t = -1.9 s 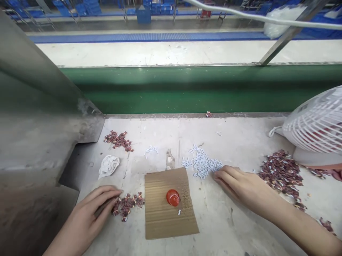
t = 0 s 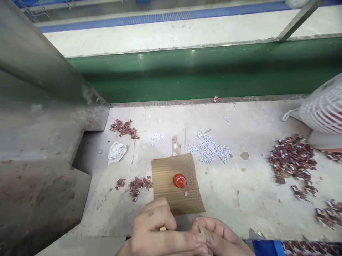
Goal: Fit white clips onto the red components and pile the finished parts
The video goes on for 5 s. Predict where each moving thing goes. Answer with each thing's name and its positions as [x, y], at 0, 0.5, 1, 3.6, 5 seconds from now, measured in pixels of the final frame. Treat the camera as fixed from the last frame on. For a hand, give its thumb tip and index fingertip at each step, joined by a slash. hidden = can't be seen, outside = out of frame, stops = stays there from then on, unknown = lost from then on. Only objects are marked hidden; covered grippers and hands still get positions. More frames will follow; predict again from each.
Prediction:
dark red component: [163, 229] [160, 221] [127, 203] [160, 205] [247, 89]
small white clip: hidden [192, 230] [183, 185] [187, 213] hidden
left hand: [203, 249]/[207, 241] [187, 235]/[187, 216] [144, 207]/[147, 207] [162, 223]/[155, 201] unknown

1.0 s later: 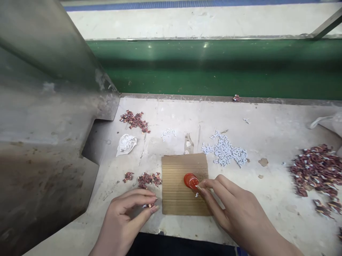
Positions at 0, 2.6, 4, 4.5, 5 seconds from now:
dark red component: [150, 205] [197, 214] [312, 82] stops
small white clip: [197, 186] [207, 219] hidden hidden hidden
dark red component: hidden hidden hidden [187, 202] [181, 207]
small white clip: hidden hidden hidden [228, 225] [208, 206]
left hand: [154, 204]/[157, 205] [179, 226]/[174, 203] unknown
right hand: [204, 191]/[200, 190] [210, 198]/[203, 201] [234, 167]/[229, 169] [229, 218]/[224, 232] [212, 202]/[207, 210]

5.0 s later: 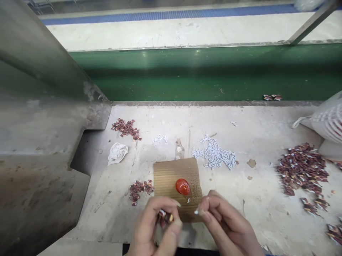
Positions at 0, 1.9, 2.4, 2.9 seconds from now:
dark red component: [167, 216] [176, 244] [178, 243] [172, 237]
small white clip: [197, 212] hidden hidden [186, 236]
left hand: [176, 219]/[180, 210] outside/[188, 243] outside/[190, 243] outside/[172, 222]

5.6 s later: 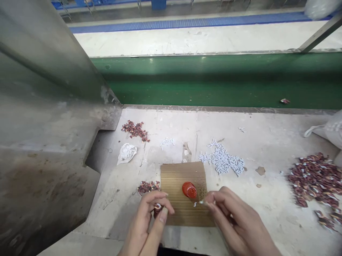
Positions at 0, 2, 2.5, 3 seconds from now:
dark red component: [158, 209] [180, 239] [189, 248] hidden
small white clip: [201, 202] hidden [196, 248] hidden
left hand: [161, 210]/[166, 199] outside/[182, 241] outside [174, 241]/[165, 212]

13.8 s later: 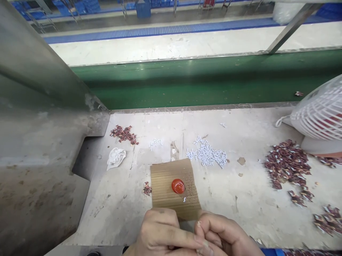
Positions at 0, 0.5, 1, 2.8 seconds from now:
dark red component: hidden hidden [143, 211] [182, 243]
left hand: outside/[209, 248] outside [148, 221]/[155, 208] outside/[181, 246]

